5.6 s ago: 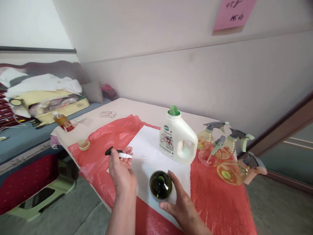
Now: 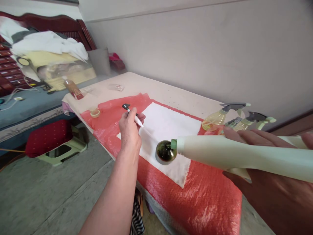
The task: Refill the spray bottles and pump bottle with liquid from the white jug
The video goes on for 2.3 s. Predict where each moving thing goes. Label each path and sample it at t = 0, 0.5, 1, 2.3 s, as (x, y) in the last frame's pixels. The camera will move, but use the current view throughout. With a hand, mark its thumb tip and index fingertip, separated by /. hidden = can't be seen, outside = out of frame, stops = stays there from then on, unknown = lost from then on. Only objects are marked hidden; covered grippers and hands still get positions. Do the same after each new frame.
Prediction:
white jug with green spout: hidden hidden (258, 155) (252, 154)

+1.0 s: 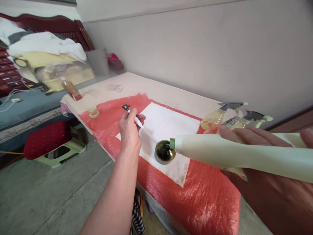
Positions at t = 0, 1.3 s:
white jug with green spout: (254, 154) (248, 153)
right hand: (250, 171)/(213, 148) (252, 174)/(216, 141)

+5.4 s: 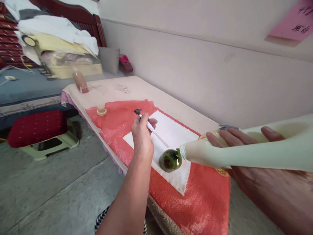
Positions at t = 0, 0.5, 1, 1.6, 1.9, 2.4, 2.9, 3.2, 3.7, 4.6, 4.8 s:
white jug with green spout: (264, 149) hidden hidden (191, 126) stops
dark green bottle: (170, 161) (170, 161) (170, 161) (170, 161) (170, 161) (172, 158) (200, 168) (211, 181) (199, 158) (199, 158) (200, 160)
black pump head with white tube: (143, 119) (146, 119) (144, 118) (148, 119) (163, 123) (172, 128) (199, 141) (208, 143) (187, 132) (188, 132) (192, 134)
left hand: (147, 113)/(147, 118) (151, 114)/(150, 118) (148, 113)/(148, 118) (152, 114)/(152, 119) (171, 121)/(166, 123) (182, 128)/(174, 128) (207, 148)/(201, 143) (218, 151)/(209, 146) (198, 137)/(190, 134) (197, 136)/(190, 134) (200, 139)/(193, 134)

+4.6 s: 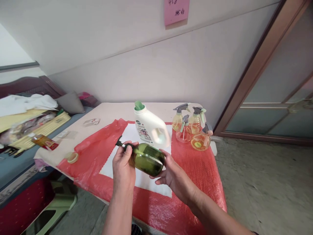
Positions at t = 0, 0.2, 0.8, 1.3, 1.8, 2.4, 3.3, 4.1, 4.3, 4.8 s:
dark green bottle: (149, 160) (153, 161) (150, 159) (153, 160) (150, 161) (152, 163) (151, 164) (175, 158) (184, 152) (189, 154)
black pump head with white tube: (124, 146) (127, 145) (125, 145) (130, 145) (127, 145) (128, 144) (128, 145) (171, 145) (185, 139) (191, 142)
left hand: (131, 145)/(130, 144) (134, 146)/(133, 143) (134, 145)/(132, 143) (138, 147)/(136, 143) (135, 146)/(134, 144) (136, 146)/(134, 143) (135, 146)/(134, 144) (162, 157)/(158, 152) (161, 156)/(159, 155) (159, 156)/(157, 156)
right hand: (165, 157)/(156, 151) (166, 155)/(154, 162) (167, 154)/(154, 160) (168, 155)/(153, 157) (165, 158)/(153, 157) (163, 165)/(156, 155) (167, 155)/(152, 165) (174, 167)/(177, 149) (180, 158)/(187, 143) (186, 161)/(193, 146)

